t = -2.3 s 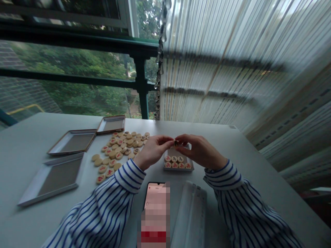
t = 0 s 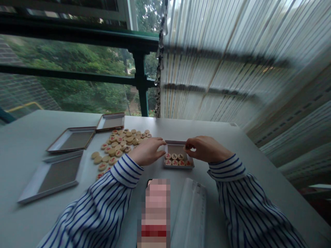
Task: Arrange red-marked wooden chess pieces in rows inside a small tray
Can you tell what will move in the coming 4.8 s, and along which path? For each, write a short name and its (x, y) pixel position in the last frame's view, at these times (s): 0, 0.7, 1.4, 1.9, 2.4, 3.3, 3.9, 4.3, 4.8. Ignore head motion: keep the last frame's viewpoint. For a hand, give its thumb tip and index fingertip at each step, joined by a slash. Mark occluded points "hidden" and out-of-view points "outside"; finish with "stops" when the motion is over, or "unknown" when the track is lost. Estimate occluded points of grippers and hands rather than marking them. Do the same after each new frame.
left hand: (167, 151)/(168, 145) (152, 135)/(154, 131) (150, 135)/(151, 131) (147, 136)/(149, 132) (147, 136)/(149, 132) (147, 136)/(149, 132) (148, 136)/(149, 132) (150, 137)/(151, 132) (152, 139)/(153, 134)

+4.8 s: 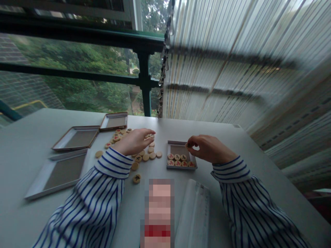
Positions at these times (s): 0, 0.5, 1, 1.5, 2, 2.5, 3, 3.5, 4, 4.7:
round wooden chess piece: (187, 145) (188, 147) (190, 151) (190, 155) (190, 155) stops
left hand: (155, 139)/(156, 134) (158, 142)/(160, 137) (163, 147)/(164, 141) stops
right hand: (190, 148)/(188, 146) (191, 149)/(190, 148) (191, 153)/(190, 152) (189, 156)/(190, 155) (190, 158)/(190, 157) (191, 158)/(189, 157) (194, 158)/(189, 158) stops

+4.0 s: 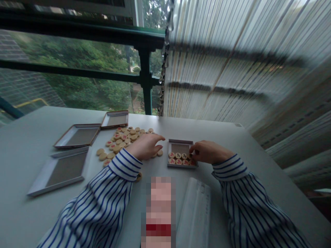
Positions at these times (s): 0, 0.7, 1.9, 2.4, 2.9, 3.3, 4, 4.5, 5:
left hand: (162, 146)/(165, 140) (163, 146)/(164, 140) (146, 123)/(146, 124) (147, 124)/(146, 121) (121, 142)/(120, 137) (106, 143)/(106, 137) (110, 144)/(111, 138) (108, 144)/(108, 137) (104, 128)/(107, 123)
right hand: (195, 157)/(190, 156) (196, 158)/(190, 157) (197, 128)/(200, 133) (201, 129)/(194, 125) (194, 137)/(186, 132) (186, 141)/(179, 137) (184, 141)/(179, 136) (185, 140)/(181, 134) (183, 142)/(179, 138)

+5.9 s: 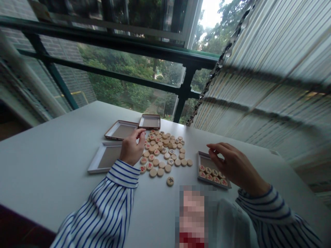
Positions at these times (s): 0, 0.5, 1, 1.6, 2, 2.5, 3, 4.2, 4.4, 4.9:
round wooden chess piece: (171, 152) (171, 152) (171, 152) (169, 151) (168, 150) (166, 149) (166, 149) (166, 148) stops
left hand: (144, 134)/(146, 130) (152, 139)/(153, 136) (151, 140)/(153, 138) (153, 142)/(155, 139) (154, 144)/(156, 140) (154, 145)/(155, 141) (155, 146)/(156, 142) (156, 146)/(158, 143) stops
right hand: (211, 153)/(206, 147) (201, 140)/(197, 136) (187, 133)/(184, 131) (169, 143)/(169, 140) (165, 150)/(167, 145) (163, 152)/(165, 148) (163, 152)/(164, 149) (166, 150)/(166, 146) stops

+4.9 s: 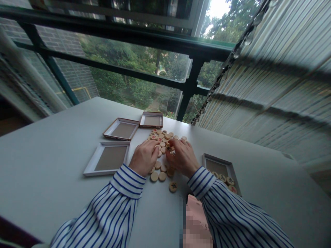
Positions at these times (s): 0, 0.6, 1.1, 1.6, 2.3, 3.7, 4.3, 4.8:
round wooden chess piece: (169, 147) (166, 147) (165, 146) (165, 145) (182, 154) (218, 162) (218, 167) (219, 167)
left hand: (159, 147)/(161, 143) (164, 146)/(164, 144) (165, 144)/(164, 143) (165, 144)/(164, 141) (180, 152)/(178, 148) (214, 159)/(211, 157) (215, 166)/(214, 163) (218, 169)/(216, 163)
right hand: (168, 151)/(168, 144) (166, 150)/(166, 143) (165, 152)/(166, 142) (178, 149)/(178, 136) (213, 154)/(211, 143) (231, 164)/(225, 156) (223, 169)/(217, 165) (223, 169)/(216, 166)

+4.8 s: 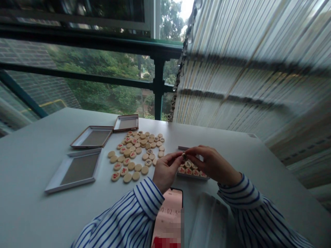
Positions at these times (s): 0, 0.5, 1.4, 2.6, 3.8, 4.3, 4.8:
round wooden chess piece: (185, 156) (185, 155) (186, 155) (201, 157) (200, 159) stops
left hand: (184, 157)/(185, 153) (184, 157)/(184, 154) (182, 157)/(182, 154) (177, 166)/(181, 159) (176, 167)/(183, 161) stops
right hand: (189, 157)/(184, 155) (190, 157)/(184, 154) (188, 160)/(186, 154) (201, 158)/(200, 156) (201, 160)/(199, 159) stops

